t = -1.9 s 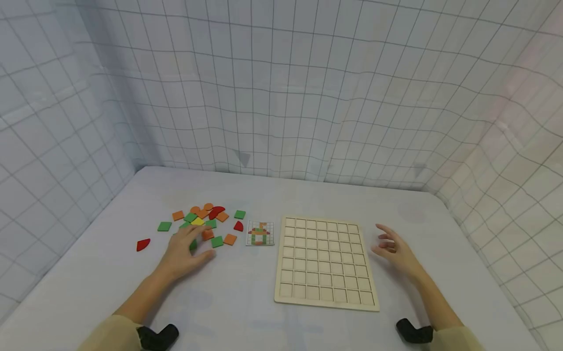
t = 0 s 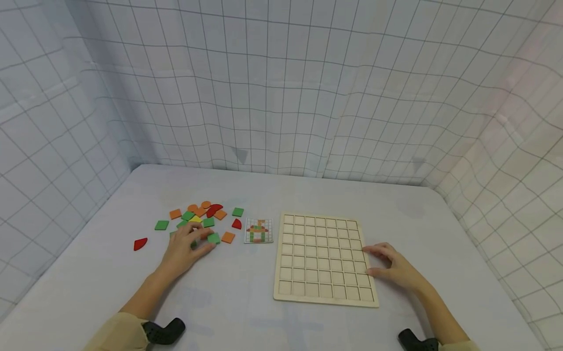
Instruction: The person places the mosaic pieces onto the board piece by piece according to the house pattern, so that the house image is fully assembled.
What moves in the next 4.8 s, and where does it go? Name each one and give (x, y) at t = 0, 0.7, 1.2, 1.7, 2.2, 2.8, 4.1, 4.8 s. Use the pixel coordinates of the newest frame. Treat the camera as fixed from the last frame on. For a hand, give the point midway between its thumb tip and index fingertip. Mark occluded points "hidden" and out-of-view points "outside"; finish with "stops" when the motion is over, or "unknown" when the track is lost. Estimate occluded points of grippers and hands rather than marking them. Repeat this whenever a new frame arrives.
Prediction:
green square tile: (214, 238) (248, 233) (296, 245) (331, 259) (338, 263) stops
left hand: (205, 240) (241, 235) (289, 247) (323, 260) (330, 262) (330, 264) (272, 220) (228, 210)

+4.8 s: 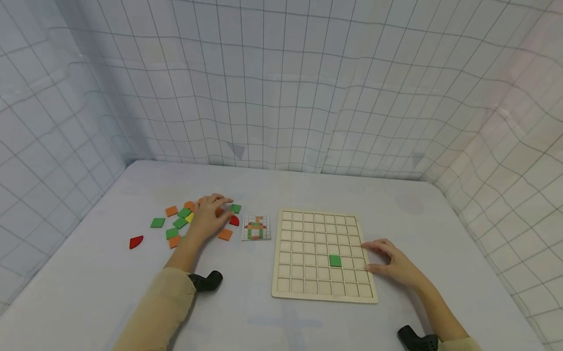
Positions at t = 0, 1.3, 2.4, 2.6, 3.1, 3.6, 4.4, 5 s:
green square tile: (236, 209) (234, 204) (310, 246) (325, 258) (337, 272) stops
left hand: (225, 207) (226, 205) (301, 248) (314, 260) (329, 273) (328, 275) (328, 274) (320, 260)

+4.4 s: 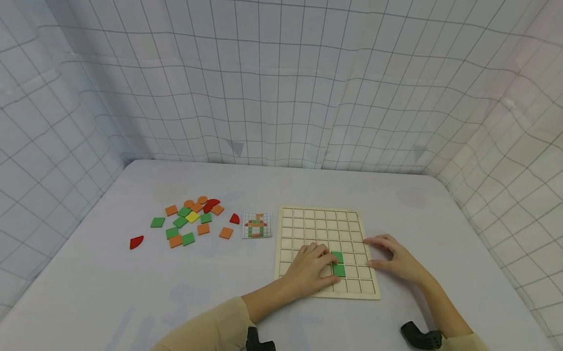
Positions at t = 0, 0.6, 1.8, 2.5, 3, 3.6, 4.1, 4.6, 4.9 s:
green square tile: (188, 239) (188, 239) (188, 239) (188, 238) (188, 237) (221, 235) (274, 245) (313, 265) (330, 275)
left hand: (329, 271) (321, 258) (192, 233) (181, 240) (182, 240) (215, 237) (268, 247) (307, 267) (324, 276)

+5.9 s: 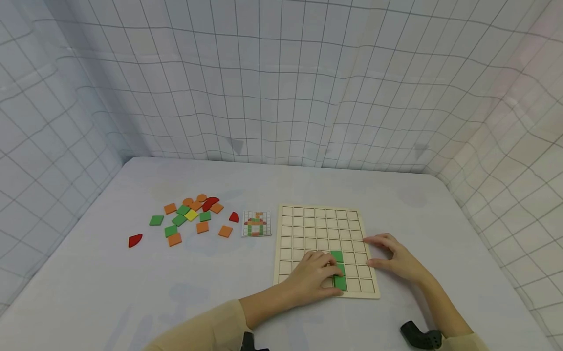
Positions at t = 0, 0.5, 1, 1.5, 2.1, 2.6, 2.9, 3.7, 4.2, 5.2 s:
orange square tile: (225, 231) (225, 231) (225, 231) (225, 231) (225, 231) (225, 231) (226, 231) (227, 229) (268, 236) (325, 282)
left hand: (334, 285) (334, 287) (333, 281) (291, 242) (227, 228) (217, 232) (216, 233) (219, 229) (260, 237) (316, 283)

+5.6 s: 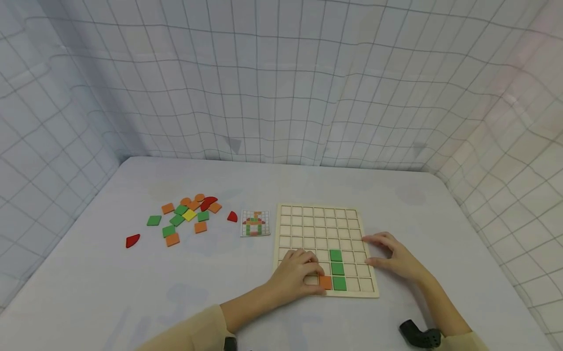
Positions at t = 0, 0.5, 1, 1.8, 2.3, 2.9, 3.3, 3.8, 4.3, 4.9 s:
orange square tile: (201, 227) (201, 227) (201, 227) (201, 227) (201, 227) (201, 226) (203, 226) (240, 229) (287, 256) (311, 281)
left hand: (316, 285) (316, 287) (311, 270) (221, 225) (198, 227) (191, 229) (194, 228) (230, 231) (279, 258) (303, 281)

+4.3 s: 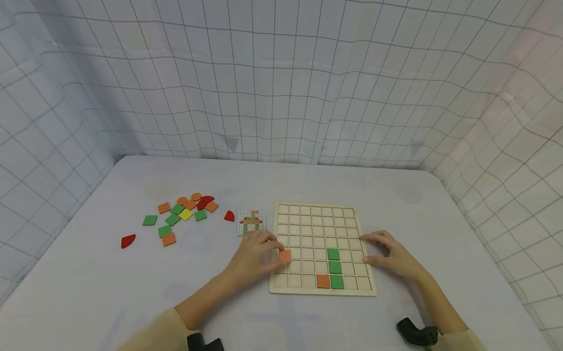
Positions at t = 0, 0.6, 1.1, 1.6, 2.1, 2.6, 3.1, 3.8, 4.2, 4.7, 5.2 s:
orange square tile: (285, 255) (309, 280) stops
green square tile: (201, 215) (201, 215) (201, 215) (201, 215) (201, 215) (201, 215) (200, 214) (232, 215) (265, 230) (289, 248) (295, 253)
left hand: (276, 258) (301, 281) (300, 283) (294, 275) (225, 226) (189, 215) (190, 217) (222, 219) (256, 233) (280, 249) (284, 253)

